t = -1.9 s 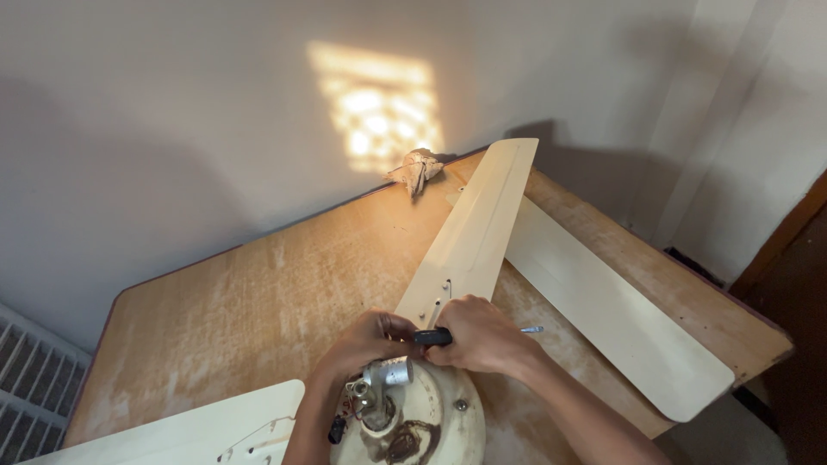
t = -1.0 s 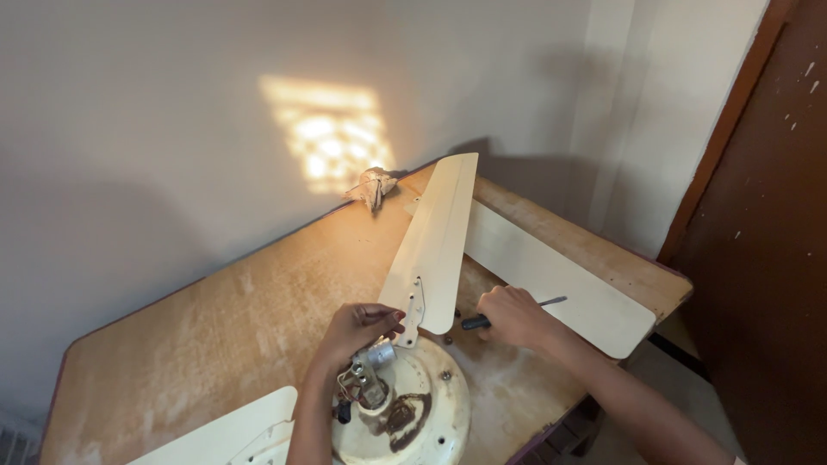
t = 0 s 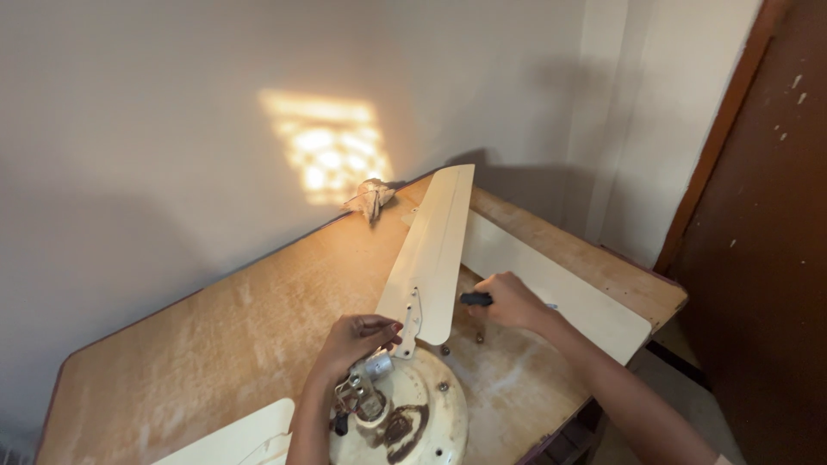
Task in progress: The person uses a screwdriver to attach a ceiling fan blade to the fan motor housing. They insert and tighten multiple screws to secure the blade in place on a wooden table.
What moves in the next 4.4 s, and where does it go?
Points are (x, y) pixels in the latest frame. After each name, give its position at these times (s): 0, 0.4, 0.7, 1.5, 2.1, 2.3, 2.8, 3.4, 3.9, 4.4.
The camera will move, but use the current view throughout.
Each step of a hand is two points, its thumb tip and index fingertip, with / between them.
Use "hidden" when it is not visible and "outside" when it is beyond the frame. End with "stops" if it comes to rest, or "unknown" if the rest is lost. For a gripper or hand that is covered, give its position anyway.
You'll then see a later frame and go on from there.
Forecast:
black-handled screwdriver: (492, 301) (453, 299) (417, 318) (428, 328) (427, 336) (427, 338) (423, 337) (424, 334) (420, 332) (430, 329)
left hand: (396, 330)/(400, 328) (390, 324)/(394, 324) (383, 325)/(385, 328) (381, 350)/(392, 338) (388, 352)/(394, 344) (387, 353)/(394, 346) (390, 352)/(395, 345) (387, 353)/(393, 344) (388, 353)/(393, 348) (397, 361)/(382, 337)
right hand: (471, 311)/(472, 300) (431, 320)/(426, 312) (408, 343)/(405, 334) (412, 349)/(406, 341) (421, 351)/(407, 350) (417, 355)/(408, 347) (414, 354)/(419, 345) (409, 355)/(417, 345) (414, 345)/(409, 341) (418, 337)/(413, 325)

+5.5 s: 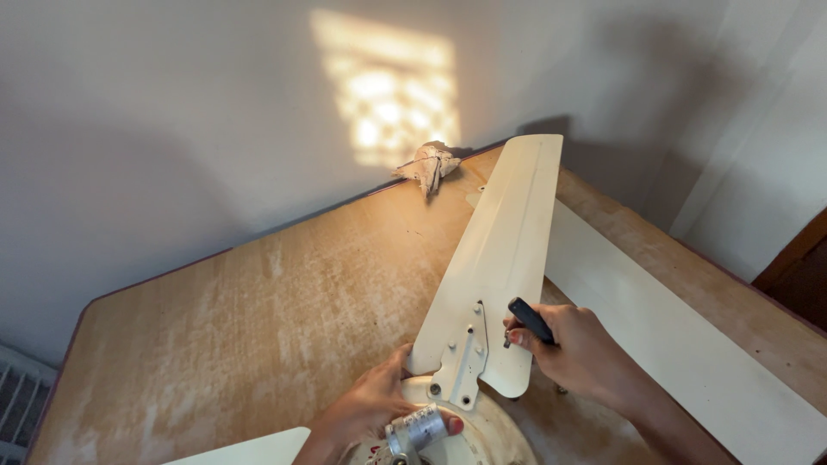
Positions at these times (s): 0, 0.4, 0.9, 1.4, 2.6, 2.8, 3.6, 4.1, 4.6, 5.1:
black-handled screwdriver: (543, 332) (548, 335) (545, 333) (540, 331) (494, 404) (493, 410) (497, 398) (496, 395) (524, 335) (499, 333)
small metal screw: (507, 342) (514, 349) (510, 345) hidden hidden (467, 395) stops
left hand: (432, 413)/(430, 349) (439, 415)/(422, 343) (428, 407)/(430, 349) (455, 420)/(415, 328) (455, 394)/(432, 334) (452, 392)/(431, 338) (455, 394)/(432, 340) (456, 402)/(432, 340) stops
right hand: (511, 333)/(511, 328) (516, 342)/(511, 331) (518, 335)/(511, 324) (518, 335)/(508, 308) (495, 405)/(473, 384) (498, 405)/(471, 380) (491, 402)/(469, 392) (479, 404)/(471, 397) (498, 364)/(483, 319) (491, 357)/(485, 319)

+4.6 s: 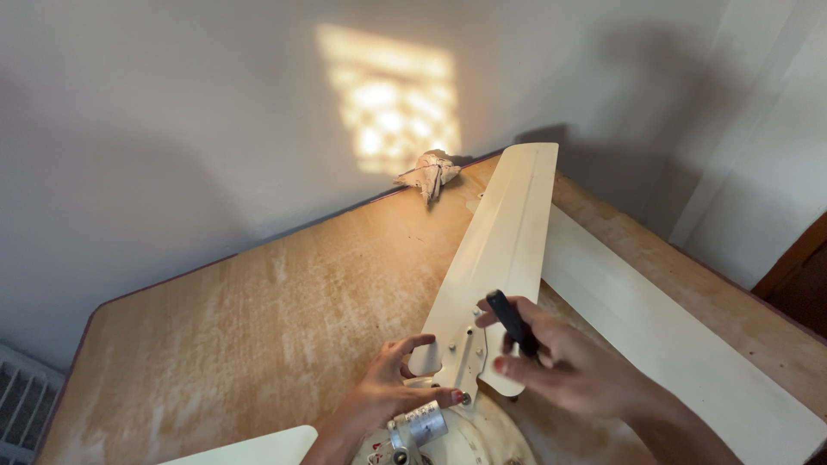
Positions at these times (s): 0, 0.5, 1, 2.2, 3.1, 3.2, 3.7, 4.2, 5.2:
black-handled screwdriver: (522, 336) (498, 333) (486, 347) (464, 347) (463, 353) (464, 355) (483, 356) (481, 355) (503, 357)
left hand: (458, 400)/(430, 341) (456, 402)/(429, 342) (456, 399)/(428, 343) (478, 352)/(452, 295) (476, 328)/(468, 300) (475, 332)/(467, 302) (435, 371)/(434, 367) (364, 341)/(366, 331) (430, 334)/(433, 321)
right hand: (497, 364)/(482, 321) (489, 357)/(483, 320) (472, 370)/(480, 340) (452, 373)/(458, 325) (460, 366)/(450, 350) (460, 369)/(449, 354) (457, 373)/(458, 352) (475, 366)/(466, 347) (474, 363)/(464, 333)

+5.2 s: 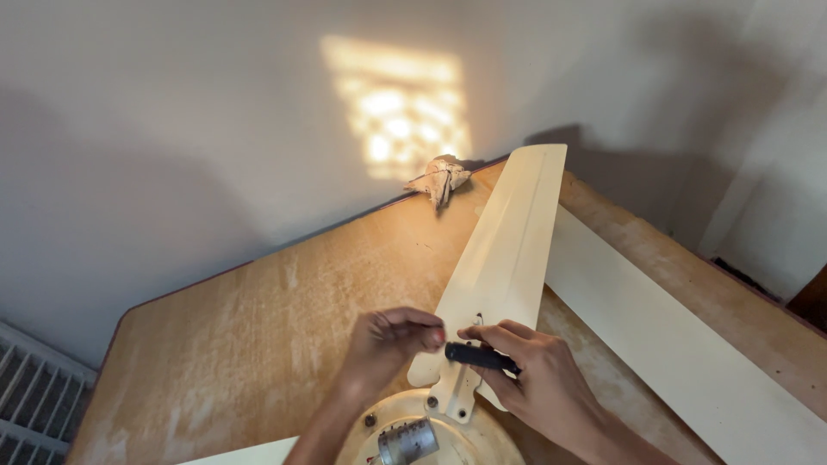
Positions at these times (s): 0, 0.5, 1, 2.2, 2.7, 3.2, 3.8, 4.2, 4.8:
black-handled screwdriver: (504, 362) (529, 352) (553, 381) (555, 386) (554, 384) (555, 383) (557, 351) (520, 377) (508, 345)
small metal screw: hidden (466, 349) (478, 405) (474, 412) stops
left hand: (435, 337)/(438, 325) (460, 344)/(456, 338) (479, 404)/(473, 383) (474, 409)/(469, 394) (474, 411)/(468, 394) (468, 412)/(460, 391) (466, 417)/(459, 396) (469, 419)/(466, 391) (466, 417)/(463, 389)
right hand: (475, 367)/(465, 337) (522, 359)/(491, 332) (549, 395)/(490, 365) (560, 388)/(513, 374) (554, 390)/(513, 373) (567, 401)/(502, 362) (523, 359)/(496, 332) (487, 387)/(475, 367) (505, 351)/(495, 331)

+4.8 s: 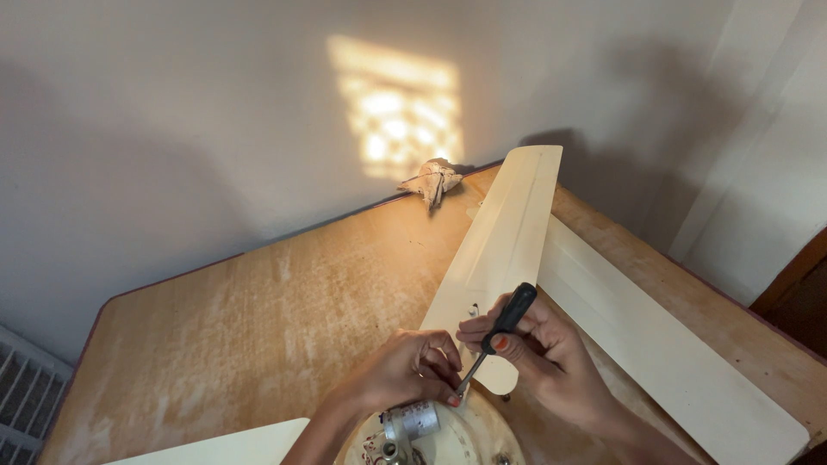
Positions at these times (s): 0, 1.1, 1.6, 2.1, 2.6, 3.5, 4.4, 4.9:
black-handled screwdriver: (499, 332) (478, 361) (474, 361) (475, 359) (467, 355) (464, 354) (467, 349) (467, 344)
left hand: (455, 401)/(452, 375) (453, 398)/(460, 381) (456, 389)/(467, 381) (455, 395)/(466, 383) (459, 392)/(466, 385) (452, 401)/(466, 386) (454, 398)/(466, 387) (460, 379)/(464, 378)
right hand: (496, 337)/(487, 319) (469, 380)/(467, 348) (467, 377)/(465, 351) (467, 377)/(465, 351) (477, 366)/(461, 343) (460, 376)/(463, 339) (460, 371)/(461, 329) (461, 368)/(463, 325)

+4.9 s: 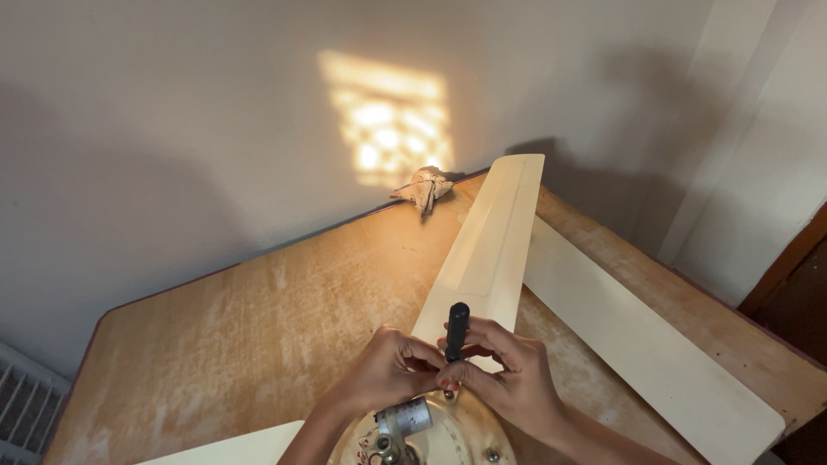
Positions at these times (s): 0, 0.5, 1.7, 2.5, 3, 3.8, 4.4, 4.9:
left hand: (450, 379)/(453, 378) (449, 382)/(456, 376) (451, 383)/(455, 376) (457, 375)/(463, 359) (452, 360)/(458, 341) (438, 338)/(441, 321) (447, 324)/(435, 307) (445, 334)/(427, 302)
right hand: (449, 369)/(449, 326) (451, 357)/(442, 323) (449, 362)/(459, 336) (463, 341)/(452, 326) (462, 341)/(452, 311) (449, 347)/(459, 314) (436, 356)/(430, 341) (434, 368)/(435, 342)

